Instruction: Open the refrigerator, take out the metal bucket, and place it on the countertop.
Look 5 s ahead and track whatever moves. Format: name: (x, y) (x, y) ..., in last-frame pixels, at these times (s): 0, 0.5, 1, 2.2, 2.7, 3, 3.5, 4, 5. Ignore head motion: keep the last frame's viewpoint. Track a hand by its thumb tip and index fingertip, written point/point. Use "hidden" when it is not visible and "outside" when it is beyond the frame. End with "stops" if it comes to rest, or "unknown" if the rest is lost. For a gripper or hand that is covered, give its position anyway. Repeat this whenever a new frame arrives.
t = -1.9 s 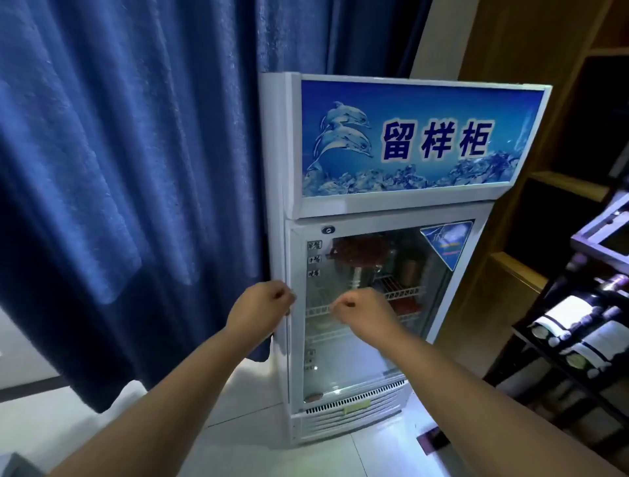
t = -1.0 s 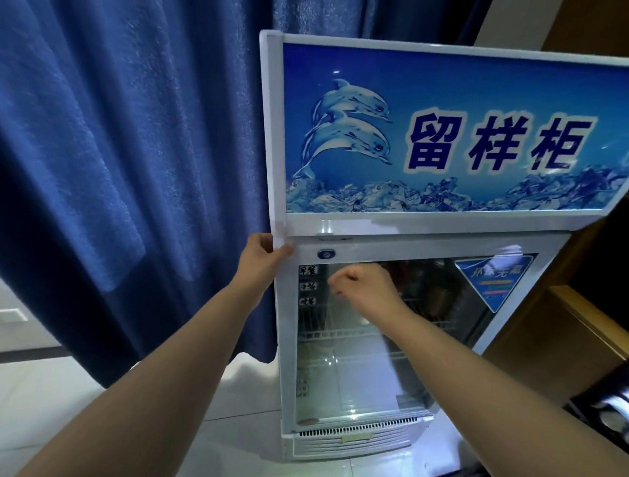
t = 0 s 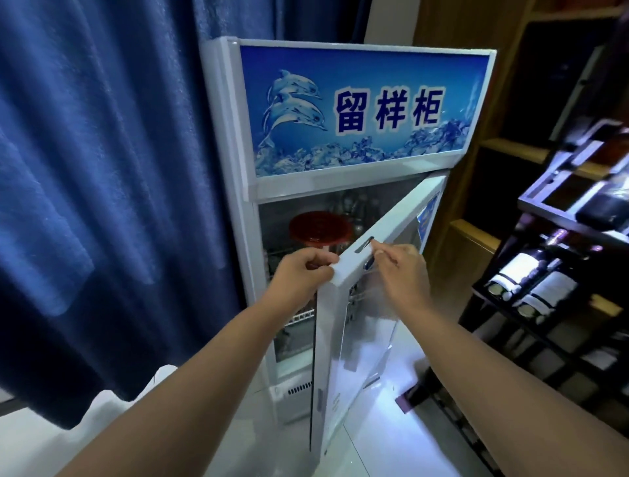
glass refrigerator door: (371, 317) (448, 354) (525, 359) (432, 243) stops
steel bucket: (319, 252) (319, 252) (319, 252) (319, 252) (324, 258) (322, 258) (327, 261) (342, 276) (276, 365)
red plastic lid: (319, 228) (319, 228) (319, 228) (319, 228) (323, 228) (322, 229) (327, 228) (342, 239) (258, 302)
left hand: (331, 269)/(339, 262) (499, 317)/(505, 315) (624, 336)/outside (334, 257)/(335, 260) (311, 230)/(303, 237) (309, 227)/(311, 230) (318, 231)/(305, 225) (332, 241)/(320, 233) (245, 338)/(232, 326)
right hand: (380, 247)/(372, 239) (510, 287)/(492, 272) outside/(602, 287) (374, 246)/(368, 243) (345, 231)/(348, 234) (338, 226)/(340, 232) (344, 234)/(346, 230) (362, 243)/(363, 238) (298, 310)/(298, 299)

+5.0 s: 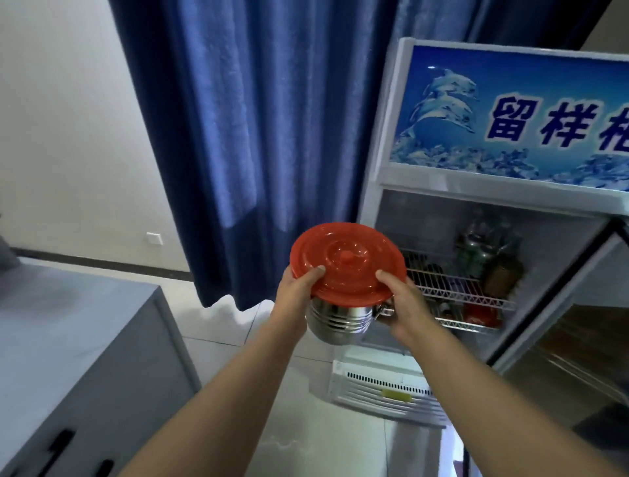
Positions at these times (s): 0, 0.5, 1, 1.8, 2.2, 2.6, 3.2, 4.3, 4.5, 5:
glass refrigerator door: (570, 374) (570, 374) (570, 374) (570, 374) (570, 374) (570, 374) (590, 449) (507, 390) (475, 349) (428, 304)
steel bucket: (340, 317) (161, 315) (57, 330) stops
red plastic lid: (347, 262) (162, 255) (56, 271) (61, 277) stops
left hand: (325, 270)/(320, 258) (96, 267)/(93, 253) outside outside (101, 249)/(95, 235) (276, 275)/(274, 275) (558, 361)/(572, 360) (583, 336)/(582, 312) (510, 293)/(521, 275) (397, 233)/(406, 215)
right hand: (373, 273)/(378, 267) (163, 260)/(171, 258) (25, 272)/(37, 266) (45, 259)/(73, 254) (142, 256)/(140, 251) (327, 289)/(321, 282) outside (586, 310)/(581, 309) (517, 273)/(516, 272) (441, 217)/(439, 217)

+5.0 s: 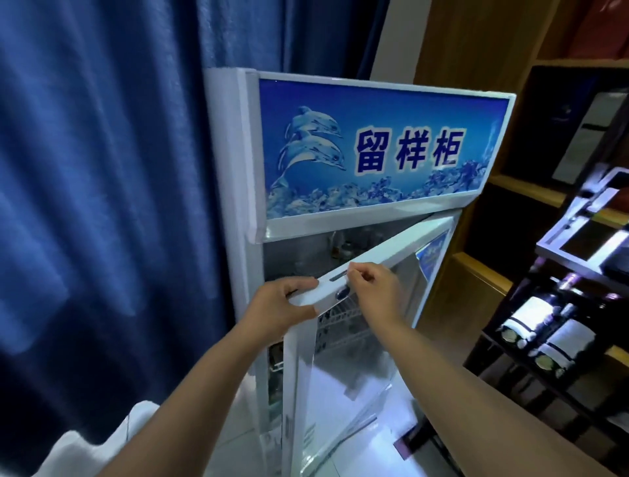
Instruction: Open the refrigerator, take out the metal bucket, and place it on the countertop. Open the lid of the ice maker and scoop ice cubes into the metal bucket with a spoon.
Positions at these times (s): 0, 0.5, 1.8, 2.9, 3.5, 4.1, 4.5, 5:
glass refrigerator door: (356, 349) (331, 321) (361, 311) hidden hidden hidden hidden hidden
left hand: (319, 311)/(319, 283) (269, 265)/(252, 258) (233, 294)/(232, 298) unknown
right hand: (352, 269)/(348, 268) (308, 263)/(328, 241) (274, 283)/(272, 282) outside outside unknown

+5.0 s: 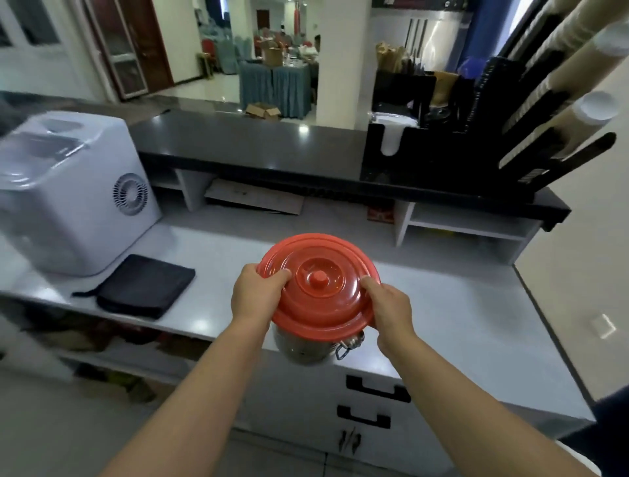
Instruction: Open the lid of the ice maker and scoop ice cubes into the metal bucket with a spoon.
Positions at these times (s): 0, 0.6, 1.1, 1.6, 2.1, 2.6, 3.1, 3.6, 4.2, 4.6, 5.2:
steel bucket: (310, 344) (77, 377) outside outside outside outside outside outside stops
red plastic lid: (318, 284) (58, 308) outside outside outside outside outside outside outside outside outside
left hand: (287, 269)/(275, 270) (3, 299)/outside outside outside outside outside outside outside outside outside outside
right hand: (359, 282)/(364, 295) (114, 287)/(118, 303) outside outside outside outside outside outside outside outside outside

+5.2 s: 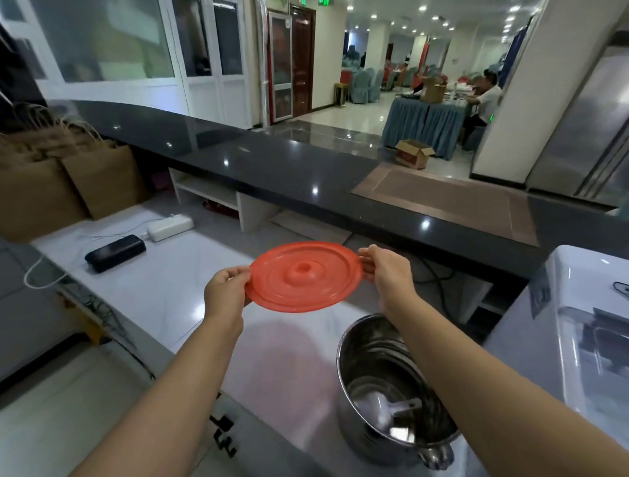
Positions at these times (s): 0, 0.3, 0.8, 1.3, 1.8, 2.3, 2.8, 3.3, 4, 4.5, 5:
red plastic lid: (304, 275) (299, 301) (300, 330) stops
clear ice maker lid: (599, 369) (599, 369) (599, 369) (599, 369) (599, 369) (599, 369) (599, 369) outside outside outside outside
left hand: (247, 278)/(250, 271) (249, 299)/(253, 287) (257, 321)/(258, 317) (303, 268)/(308, 265) (429, 285)/(437, 284) outside outside outside outside outside (621, 295)/outside
right hand: (368, 253)/(357, 255) (372, 257)/(364, 257) (377, 263)/(364, 265) (388, 268)/(371, 269) (475, 290)/(457, 289) outside outside outside outside outside outside

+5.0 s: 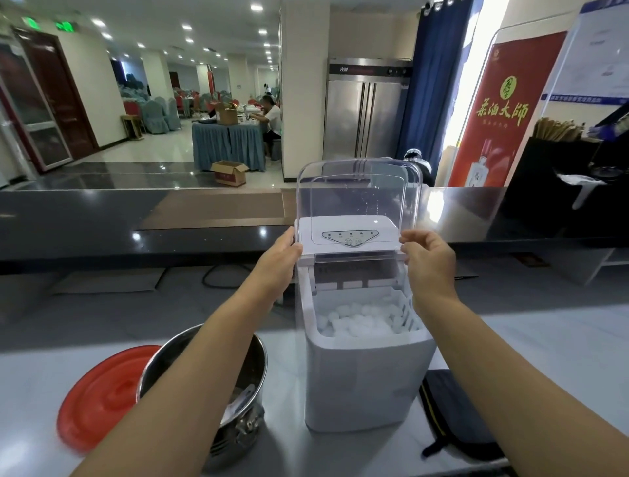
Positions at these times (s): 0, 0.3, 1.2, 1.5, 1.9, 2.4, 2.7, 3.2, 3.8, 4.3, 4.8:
steel bucket: (208, 393) (208, 393) (208, 393) (208, 393) (217, 387) (250, 385) stops
white plastic ice scoop: (236, 403) (236, 403) (225, 423) (226, 423) (236, 374) (288, 316) (329, 287) (387, 280) (396, 301) (380, 321) (376, 325)
left hand: (300, 240)/(306, 220) (245, 264)/(253, 255) (171, 341)/(172, 334) (179, 339)/(179, 336) (197, 326)/(196, 326) (232, 322)/(235, 321) (240, 318)/(243, 319) (283, 273)/(286, 262) (299, 251)/(301, 247) stops
right hand: (408, 248)/(401, 235) (322, 257)/(311, 250) (222, 415)/(227, 406) (215, 390)/(218, 388) (242, 347)/(243, 341) (293, 322)/(291, 320) (328, 307)/(329, 315) (397, 277)/(402, 282) (401, 276)/(392, 275) (385, 286)/(381, 299) (379, 293)/(381, 300)

